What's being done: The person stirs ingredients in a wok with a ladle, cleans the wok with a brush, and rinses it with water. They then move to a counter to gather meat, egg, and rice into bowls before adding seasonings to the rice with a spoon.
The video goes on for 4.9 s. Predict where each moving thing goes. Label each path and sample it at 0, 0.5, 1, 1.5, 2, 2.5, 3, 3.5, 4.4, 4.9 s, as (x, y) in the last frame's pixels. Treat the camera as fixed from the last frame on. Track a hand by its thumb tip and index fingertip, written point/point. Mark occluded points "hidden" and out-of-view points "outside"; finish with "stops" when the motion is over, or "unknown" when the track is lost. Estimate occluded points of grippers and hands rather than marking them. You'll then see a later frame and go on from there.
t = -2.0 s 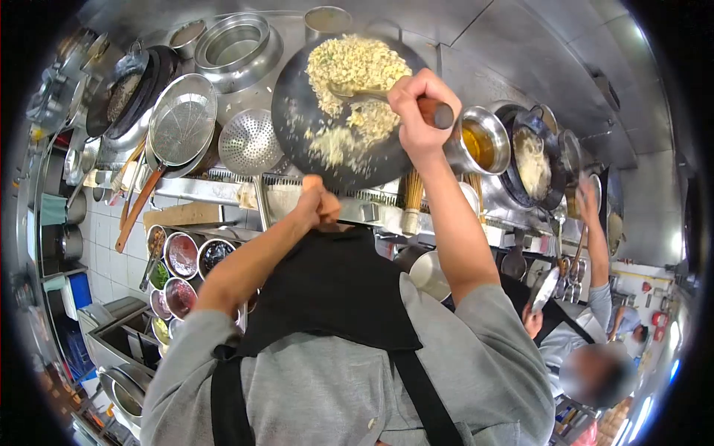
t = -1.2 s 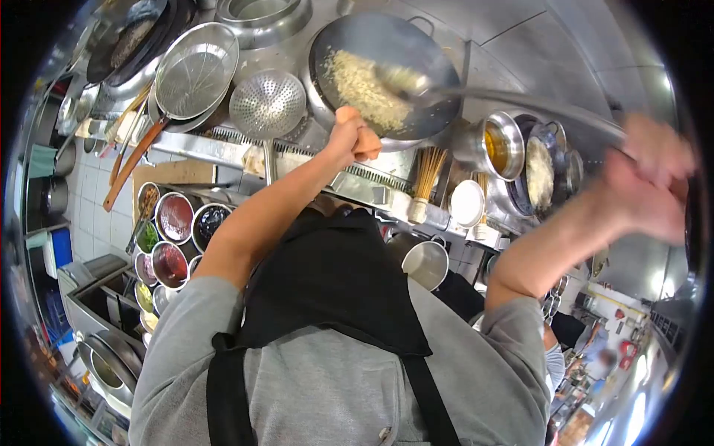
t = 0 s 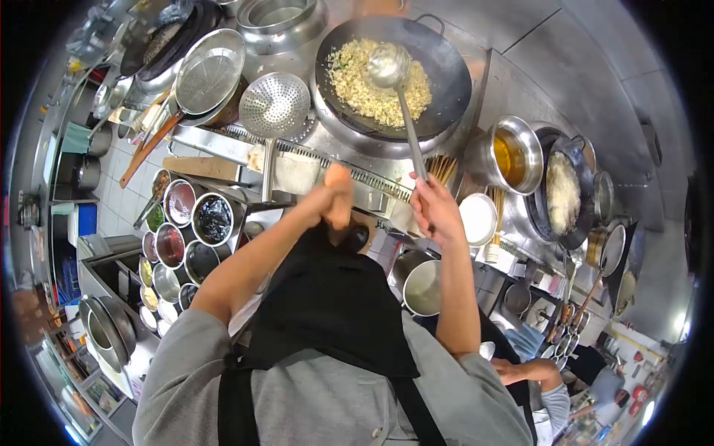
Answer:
steel ladle with wooden handle: (408, 125) (393, 146) (422, 164) (415, 127) (419, 127) (438, 128) (413, 119) (412, 98) (422, 129) (429, 146)
folded orange cloth: (338, 198) (357, 136) (364, 122) (335, 163) (337, 165) (355, 134) (390, 248) (386, 252) (331, 173) (347, 127)
fried rice: (377, 83) (377, 83) (358, 76) (381, 64) (390, 60) (383, 81) (373, 82) (373, 82) (385, 70) (403, 70)
left hand: (347, 187)/(348, 189) (359, 114)/(362, 118) (359, 109)/(341, 114) (335, 152)/(339, 154) (336, 151)/(340, 154) (356, 121)/(361, 124) (380, 255)/(390, 244) (390, 257)/(395, 247) (336, 151)/(341, 160) (348, 106)/(363, 120)
right hand: (421, 179)/(410, 181) (428, 234)/(433, 238) (471, 242)/(465, 228) (431, 204)/(442, 191) (433, 212)/(437, 203) (423, 158)/(423, 161) (409, 151)/(409, 153) (410, 124)/(412, 127) (451, 193)/(454, 181) (442, 202)/(442, 200)

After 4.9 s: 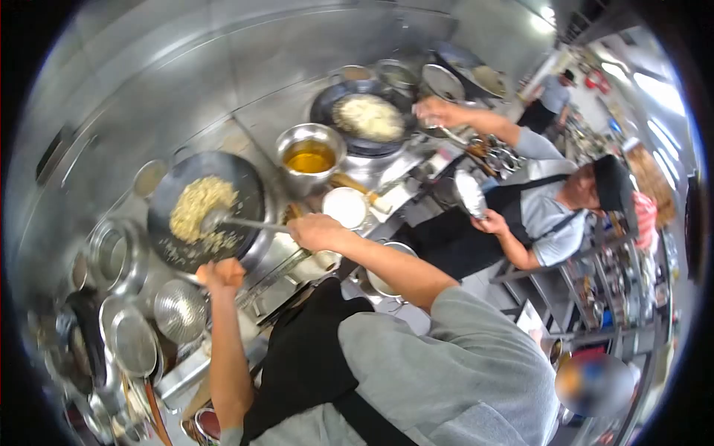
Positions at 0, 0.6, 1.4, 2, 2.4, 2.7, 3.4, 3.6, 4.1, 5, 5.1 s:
black wok: (206, 212) (207, 221) (203, 226) (199, 219) (200, 221) (200, 221) (195, 237) (202, 220) stops
steel ladle with wooden handle: (254, 224) (247, 218) (252, 188) (231, 205) (242, 226) (258, 243) (268, 221) (249, 211) (246, 211) (242, 227) (250, 230)
folded orange cloth: (223, 271) (240, 296) (236, 280) (229, 265) (230, 268) (232, 265) (235, 288) (241, 290) (226, 268) stops
fried rice: (201, 207) (196, 213) (204, 234) (201, 232) (204, 235) (201, 235) (187, 238) (191, 211) (198, 228) (196, 235) (194, 234)
left hand: (208, 260)/(224, 256) (234, 290)/(239, 289) (227, 276)/(231, 274) (214, 254)/(221, 256) (217, 257)/(223, 259) (222, 261)/(226, 261) (220, 280)/(230, 280) (235, 283)/(237, 282) (217, 260)/(218, 259) (213, 256)/(220, 258) (213, 255)/(220, 256)
right hand: (297, 235)/(299, 234) (293, 229)/(287, 217) (291, 213)/(288, 213) (244, 225)/(250, 227) (288, 228)/(279, 217) (305, 244)/(305, 237) (330, 212)/(324, 209) (294, 218)/(290, 209) (262, 240)/(269, 239) (299, 234)/(293, 223) (310, 238)/(310, 232)

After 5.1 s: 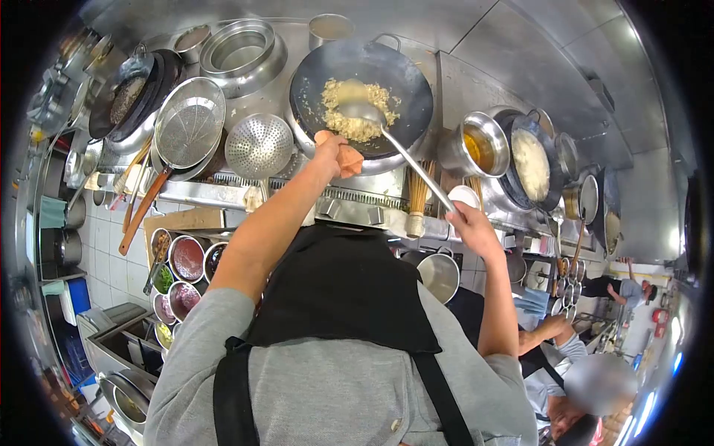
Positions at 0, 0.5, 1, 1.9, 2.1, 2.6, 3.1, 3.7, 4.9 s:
black wok: (361, 98) (363, 112) (361, 113) (351, 122) (349, 121) (350, 120) (356, 123) (350, 120) outside
steel ladle with wooden handle: (408, 158) (413, 156) (439, 144) (382, 193) (382, 193) (382, 193) (382, 193) (381, 197) outside
folded orange cloth: (346, 157) (338, 181) (333, 180) (325, 204) (324, 203) (325, 205) (323, 202) (323, 204) outside
fried rice: (357, 109) (366, 107) (358, 111) (346, 137) (340, 139) (340, 137) (351, 133) (347, 137) outside
left hand: (343, 137)/(346, 143) (334, 167)/(338, 168) (331, 168)/(329, 163) (327, 191)/(327, 192) (327, 191)/(327, 193) (327, 191)/(328, 193) (325, 186)/(327, 190) (326, 192)/(327, 194) outside
right hand: (450, 217)/(450, 211) (443, 193)/(446, 181) (447, 183)/(439, 179) (390, 143)/(391, 138) (360, 118)/(359, 115) (369, 105)/(365, 106) (529, 283)/(505, 286) (395, 232)/(387, 230) outside

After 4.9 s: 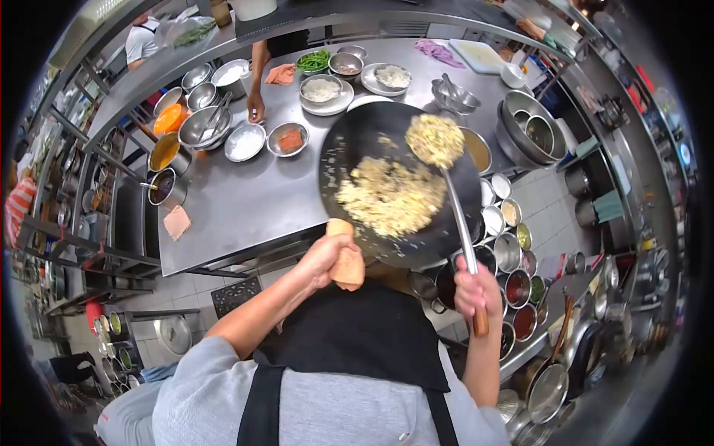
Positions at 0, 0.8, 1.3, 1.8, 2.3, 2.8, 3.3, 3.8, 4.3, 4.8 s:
black wok: (399, 184) (304, 197) (345, 236) (354, 211) (360, 234) (282, 162) (291, 113) (295, 91) stops
steel ladle with wooden handle: (456, 210) (409, 133) (485, 183) (476, 211) (407, 251) (397, 145) (321, 150) (337, 120) (355, 116) (343, 144)
folded orange cloth: (347, 260) (296, 287) (335, 335) (361, 296) (335, 308) (258, 240) (254, 167) (248, 146) (241, 139) (245, 131)
fried rice: (393, 195) (317, 210) (349, 222) (342, 168) (356, 223) (286, 178) (298, 144) (319, 125) (377, 119) (377, 119)
left hand: (335, 259)/(337, 257) (289, 274)/(294, 270) (318, 307)/(332, 314) (353, 281)/(354, 280) (330, 292)/(334, 291) (258, 225)/(262, 225) (256, 154)/(257, 156) (252, 129)/(251, 132) (245, 122)/(243, 124) (250, 115)/(248, 118)
right hand: (453, 298)/(449, 288) (422, 178)/(426, 169) (517, 275)/(509, 262) (500, 280)/(488, 275) (445, 284)/(426, 288) (408, 184)/(415, 169) (368, 179)/(366, 171) (384, 147)/(382, 135) (396, 146)/(393, 135) (399, 168)/(393, 157)

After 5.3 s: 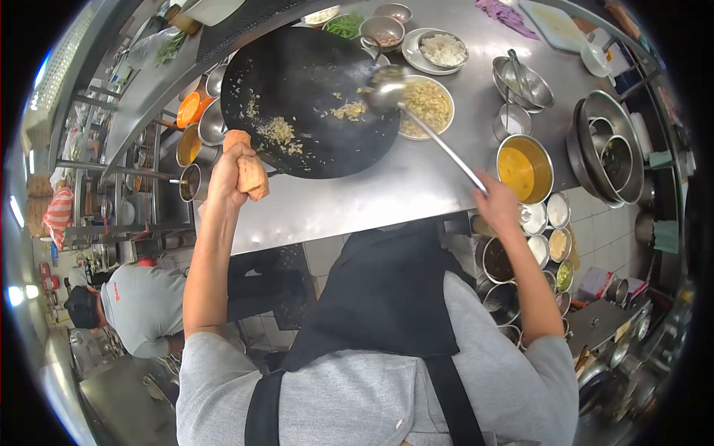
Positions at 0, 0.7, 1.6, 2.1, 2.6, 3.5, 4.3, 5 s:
black wok: (310, 103) (309, 108) (283, 105) (474, 333) (426, 430) (419, 440) stops
steel ladle with wooden handle: (433, 136) (430, 140) (439, 162) (509, 423) outside outside outside (495, 442)
folded orange cloth: (250, 171) (243, 170) (243, 155) (373, 324) (429, 417) (435, 438) (470, 444) outside
left hand: (250, 149)/(251, 149) (246, 153)/(248, 150) (244, 140)/(248, 137) (386, 336)/(402, 321) (423, 426)/(425, 423) (437, 444)/(426, 439) outside/(462, 445) outside
right hand: (477, 191)/(477, 173) (469, 190)/(469, 172) (447, 229)/(458, 214) (421, 442)/(440, 430) (348, 436)/(351, 439) outside outside (493, 441)/(493, 440)

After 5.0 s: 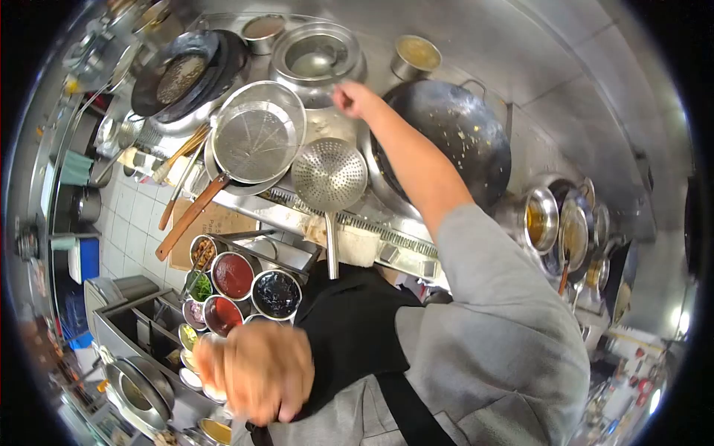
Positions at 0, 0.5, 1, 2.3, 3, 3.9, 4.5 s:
black wok: (441, 147) (441, 147) (441, 147) (445, 152) (448, 152) (450, 153) (456, 158)
steel ladle with wooden handle: (332, 76) (372, 138) (371, 237) (401, 249) stops
folded orange cloth: (229, 374) (344, 309) (402, 370) (437, 229) (419, 231) (420, 217) (399, 265)
bamboo wok brush: (469, 251) (469, 251) (469, 251) (442, 190) (413, 154) (479, 138) (470, 165)
left hand: (217, 380)/(256, 399) (343, 318)/(359, 278) (411, 369)/(408, 343) (428, 236)/(433, 219) (414, 205)/(414, 210) (421, 203)/(414, 199) (404, 247)/(405, 246)
right hand: (334, 89)/(334, 92) (383, 209)/(386, 197) (390, 287)/(395, 280) (462, 206)/(461, 189) (433, 181)/(438, 161) (490, 163)/(493, 149) (479, 186)/(483, 171)

